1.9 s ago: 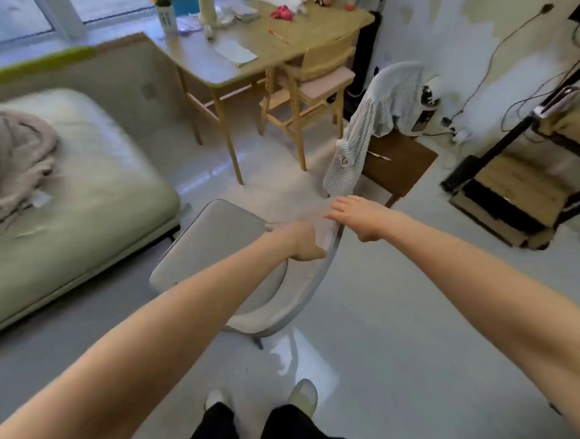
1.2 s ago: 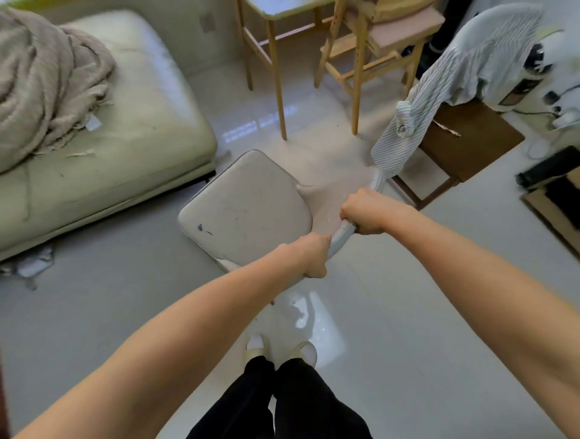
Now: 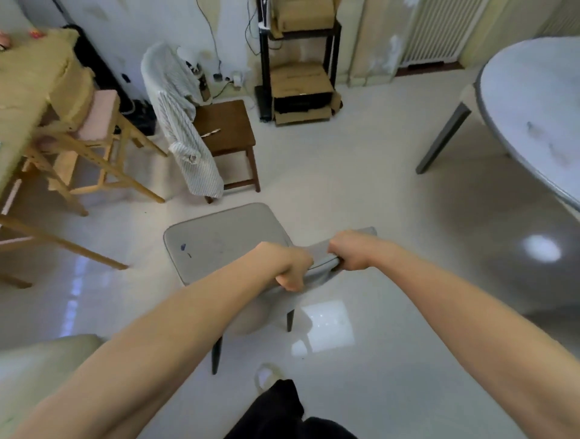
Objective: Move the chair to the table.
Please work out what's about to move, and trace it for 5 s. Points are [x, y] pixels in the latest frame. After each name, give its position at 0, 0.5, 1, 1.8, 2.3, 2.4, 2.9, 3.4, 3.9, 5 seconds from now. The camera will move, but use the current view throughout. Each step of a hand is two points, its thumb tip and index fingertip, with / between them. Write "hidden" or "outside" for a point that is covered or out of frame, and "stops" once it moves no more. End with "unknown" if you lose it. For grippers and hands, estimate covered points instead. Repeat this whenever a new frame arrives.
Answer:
light gray padded chair: [254, 249] [330, 322] [295, 326] [274, 319] [344, 295] [375, 292] [521, 269] outside outside [443, 183]
left hand: [293, 280]/[293, 278] [318, 328]/[331, 330] [263, 306]/[294, 327] [270, 299]/[279, 297] [344, 265]/[348, 271] [370, 263]/[372, 269] [498, 250]/[494, 260] [568, 231]/[567, 232] outside [237, 129]/[239, 132]
right hand: [336, 264]/[341, 261] [384, 337]/[394, 338] [306, 360]/[314, 355] [318, 361]/[330, 369] [408, 331]/[416, 331] [435, 329]/[440, 329] [570, 312]/[571, 310] outside outside [295, 156]/[294, 157]

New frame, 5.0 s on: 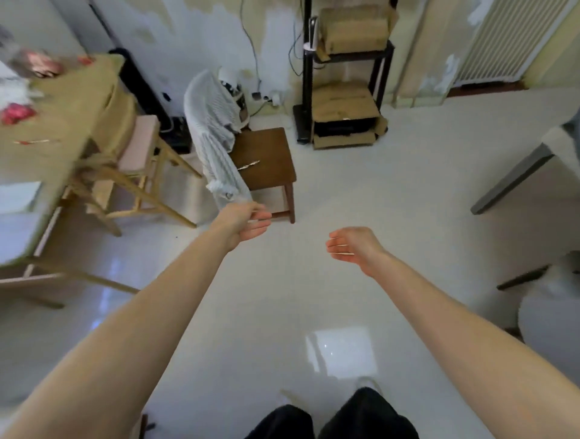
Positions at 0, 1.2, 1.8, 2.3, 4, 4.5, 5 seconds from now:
wooden chair draped with striped shirt: [246, 163] [239, 165] [249, 173] [251, 177] [408, 195] [455, 211] [466, 215]
left hand: [263, 209]/[265, 210] [129, 99]/[127, 95] [187, 96]/[184, 109] [191, 104]/[192, 102] [399, 107]/[397, 114] [471, 127]/[465, 134] [484, 137]/[481, 142]
right hand: [334, 238]/[331, 238] [176, 122]/[186, 137] [192, 119]/[195, 137] [199, 120]/[201, 126] [418, 132]/[418, 142] [490, 155]/[490, 158] [508, 166]/[505, 174]

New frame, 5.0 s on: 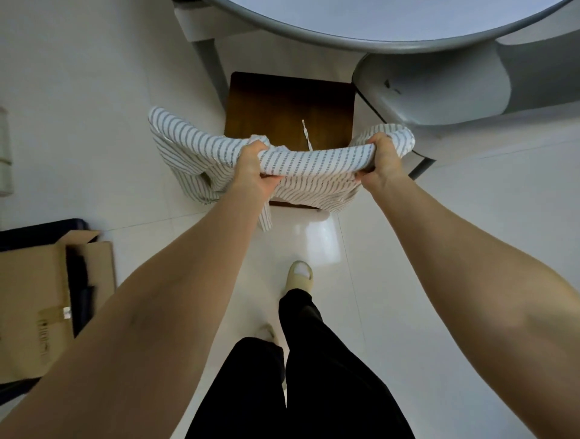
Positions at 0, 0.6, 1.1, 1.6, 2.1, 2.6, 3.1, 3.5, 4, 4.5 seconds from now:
wooden chair draped with striped shirt: [285, 145] [308, 155] [308, 155] [308, 155] hidden hidden hidden hidden hidden hidden
left hand: [277, 153]/[273, 153] [122, 118]/[129, 125] outside outside outside outside outside outside outside outside
right hand: [359, 143]/[364, 149] [260, 65]/[254, 72] outside outside outside outside outside outside outside outside

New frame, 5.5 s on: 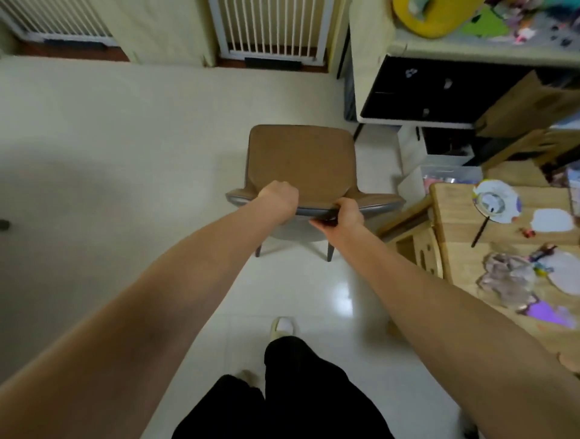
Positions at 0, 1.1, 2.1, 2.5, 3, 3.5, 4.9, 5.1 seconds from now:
brown padded chair with gray back: [304, 186] [183, 261] [172, 276] [132, 256] [47, 194] outside outside outside
left hand: [280, 205]/[282, 206] [209, 319]/[203, 317] [188, 310]/[182, 311] [105, 277]/[107, 275] outside outside outside outside
right hand: [328, 205]/[338, 204] [221, 255]/[218, 247] [194, 255]/[196, 245] [129, 225]/[136, 218] outside outside outside outside

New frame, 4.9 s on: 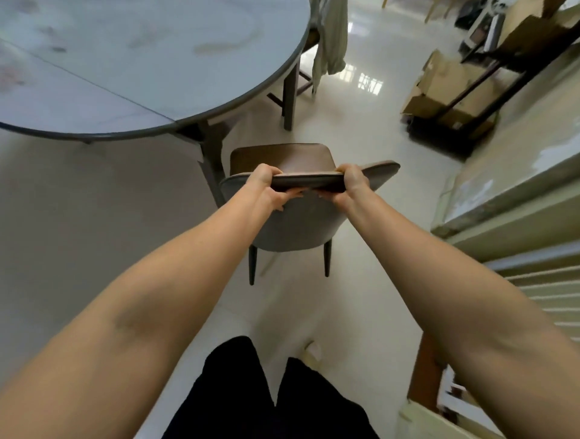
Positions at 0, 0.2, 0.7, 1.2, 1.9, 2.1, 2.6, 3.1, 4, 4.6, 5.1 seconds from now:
brown padded chair with gray back: [292, 195] [295, 185] [297, 158] [293, 149] [302, 144] stops
left hand: [288, 181]/[285, 180] [308, 162]/[300, 160] [324, 119]/[320, 117] [336, 101]/[327, 111] [240, 259]/[220, 262] [145, 364]/[126, 372] outside outside unknown
right hand: [332, 178]/[333, 176] [347, 152]/[346, 153] [352, 113]/[352, 116] [355, 98]/[355, 107] [279, 184]/[281, 187] [201, 252]/[214, 253] outside outside outside outside outside

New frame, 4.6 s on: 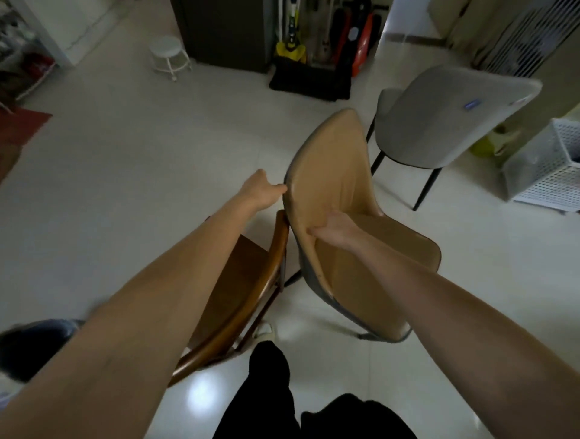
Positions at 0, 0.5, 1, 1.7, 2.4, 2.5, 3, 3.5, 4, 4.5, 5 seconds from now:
brown padded chair with gray back: [353, 231] [350, 225] [381, 250] [432, 310] [429, 313] [433, 316] [477, 405] outside outside outside outside
left hand: [288, 183]/[262, 168] [297, 156]/[290, 166] [353, 212]/[353, 212] [523, 389]/[513, 397] [457, 329]/[454, 324] [459, 338]/[457, 331] outside/[543, 430] outside outside outside outside
right hand: [306, 225]/[320, 207] [274, 182]/[285, 173] [344, 239]/[347, 236] outside/[540, 410] [507, 396]/[505, 404] [511, 410]/[507, 417] outside outside outside outside unknown

